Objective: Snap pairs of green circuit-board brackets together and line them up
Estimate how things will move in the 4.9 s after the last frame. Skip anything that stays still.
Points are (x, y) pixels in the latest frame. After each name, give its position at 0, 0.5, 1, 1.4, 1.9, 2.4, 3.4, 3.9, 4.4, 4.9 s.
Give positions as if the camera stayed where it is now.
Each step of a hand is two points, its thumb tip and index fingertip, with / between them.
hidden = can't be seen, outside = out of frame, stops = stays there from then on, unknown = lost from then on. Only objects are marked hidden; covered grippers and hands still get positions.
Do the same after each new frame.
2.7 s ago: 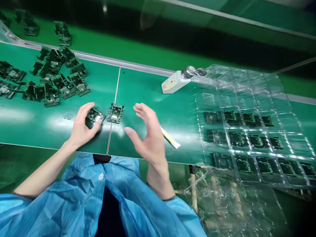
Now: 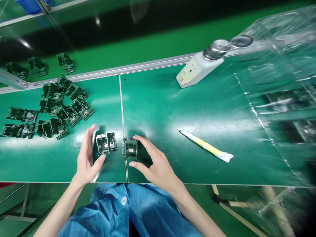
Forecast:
green circuit-board bracket: (106, 143) (106, 143) (106, 143) (106, 143) (105, 142) (108, 141) (108, 155) (110, 158) (120, 169) (120, 168)
green circuit-board bracket: (131, 148) (138, 176) (144, 180) (130, 140) (124, 142) (125, 145) (120, 159) (124, 162) (142, 169) (141, 169)
left hand: (104, 155)/(91, 131) (140, 172)/(141, 157) (138, 180)/(142, 167) (101, 154)/(90, 130) (103, 147)/(101, 127) (104, 135)/(103, 131) (109, 165)/(102, 142) (113, 169)/(104, 145) (119, 180)/(115, 153) (118, 178)/(114, 151)
right hand: (129, 161)/(132, 135) (138, 195)/(147, 162) (147, 195)/(154, 163) (125, 150)/(128, 126) (122, 150)/(126, 129) (122, 156)/(126, 133) (126, 165)/(121, 146) (131, 167)/(125, 147) (133, 180)/(139, 149) (136, 181)/(142, 151)

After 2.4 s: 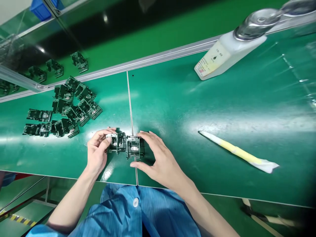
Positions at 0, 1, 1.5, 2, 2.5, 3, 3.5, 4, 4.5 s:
green circuit-board bracket: (116, 142) (116, 157) (117, 160) (127, 174) (128, 172) (129, 173) (124, 161) (130, 160) (130, 160)
green circuit-board bracket: (134, 147) (128, 163) (132, 166) (153, 175) (152, 175) (152, 178) (145, 163) (150, 164) (149, 161)
yellow and white wrapped stick tool: (238, 152) (238, 152) (238, 152) (238, 152) (238, 152) (238, 152) (238, 152) (236, 157) (177, 173)
left hand: (111, 136)/(111, 132) (117, 168)/(109, 143) (120, 173)/(111, 146) (127, 185)/(122, 156) (126, 182)/(121, 154) (126, 184)/(119, 158) (125, 172)/(118, 148) (138, 180)/(134, 148) (146, 173)/(146, 152)
right hand: (131, 158)/(135, 133) (134, 170)/(128, 149) (140, 173)/(132, 150) (142, 187)/(149, 152) (145, 188)/(153, 155) (145, 192)/(154, 159) (138, 178)/(144, 149) (237, 160)/(236, 156) (191, 174)/(177, 171)

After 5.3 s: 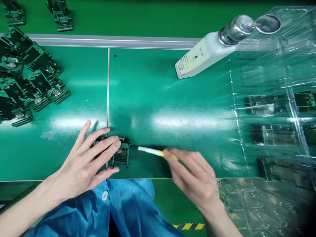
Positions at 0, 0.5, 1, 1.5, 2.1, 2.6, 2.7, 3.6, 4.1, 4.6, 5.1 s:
green circuit-board bracket: (101, 149) (96, 150) (90, 158) (92, 164) (96, 169) (91, 181) (89, 184) (66, 162) (83, 147) (82, 147) (81, 157)
green circuit-board bracket: (121, 152) (121, 150) (108, 164) (112, 174) (121, 171) (120, 189) (119, 194) (166, 186) (135, 147) (136, 155) (136, 191)
yellow and white wrapped stick tool: (162, 153) (180, 117) stops
left hand: (116, 165)/(124, 139) (93, 164)/(90, 132) (88, 168)/(84, 139) (89, 175)/(83, 145) (92, 180)/(89, 149) (89, 192)/(86, 156) (87, 193)/(83, 160) (55, 172)/(52, 227) (63, 135)/(83, 133) (81, 158)/(73, 133) (131, 183)/(136, 155)
right hand: (168, 154)/(157, 149) (125, 165)/(135, 130) (114, 174)/(109, 145) (116, 181)/(117, 149) (118, 183)/(123, 150) (115, 201)/(121, 162) (114, 205)/(120, 169) (166, 221)/outside (156, 138)/(134, 135) (135, 167)/(145, 146) (129, 200)/(146, 175)

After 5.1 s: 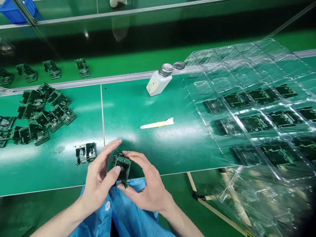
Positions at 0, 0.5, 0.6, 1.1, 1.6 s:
green circuit-board bracket: (86, 153) (86, 153) (86, 153) (84, 151) (82, 148)
green circuit-board bracket: (121, 168) (123, 173) (123, 173) (99, 150) (92, 148)
left hand: (118, 165)/(120, 145) (122, 161)/(127, 158) (123, 165)/(129, 159) (84, 161)/(69, 144) (81, 165)/(68, 147)
right hand: (120, 181)/(125, 156) (123, 181)/(128, 158) (125, 179)/(128, 157) (97, 158)/(96, 134) (83, 161)/(84, 139)

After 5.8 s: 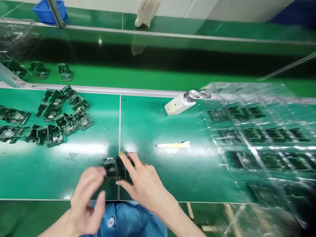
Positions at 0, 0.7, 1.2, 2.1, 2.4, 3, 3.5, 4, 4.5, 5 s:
green circuit-board bracket: (111, 169) (107, 171) (109, 174) (124, 182) (124, 182) (110, 175) (111, 188) (122, 188) (140, 201) (125, 192)
green circuit-board bracket: (125, 168) (133, 170) (133, 173) (141, 205) (142, 188) (126, 176) (127, 195) (137, 189) (146, 192) (139, 192)
left hand: (96, 182)/(96, 166) (103, 166)/(110, 163) (104, 167)/(112, 164) (140, 189)/(152, 188) (116, 187)/(123, 172) (106, 184)/(106, 159) (107, 202)/(107, 166) (113, 198)/(117, 169) (127, 212)/(135, 179) (112, 202)/(116, 174)
right hand: (120, 178)/(120, 150) (130, 176)/(138, 157) (129, 180)/(141, 158) (137, 208)/(145, 182) (138, 196)/(145, 174) (126, 180)/(125, 159) (130, 198)/(129, 174) (133, 199)/(139, 170) (144, 216)/(139, 172) (133, 204)/(139, 173)

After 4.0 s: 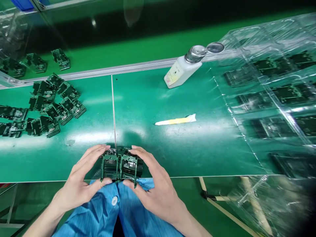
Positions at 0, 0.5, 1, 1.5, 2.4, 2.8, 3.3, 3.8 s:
green circuit-board bracket: (110, 166) (120, 175) (112, 169) (113, 169) (109, 170) (101, 164) (88, 161) (97, 150)
green circuit-board bracket: (130, 167) (138, 168) (132, 169) (132, 169) (130, 171) (131, 167) (155, 181) (146, 150)
left hand: (108, 176)/(106, 148) (118, 187)/(116, 155) (108, 179)/(104, 154) (110, 180)/(106, 154) (109, 179)/(104, 152) (99, 164)/(105, 160) (87, 167)/(92, 180) (88, 141)/(97, 139)
right hand: (128, 176)/(130, 148) (134, 189)/(133, 150) (127, 180)/(131, 151) (128, 178)/(130, 151) (128, 179)/(129, 154) (138, 171)/(132, 162) (164, 215)/(158, 211) (160, 145)/(151, 141)

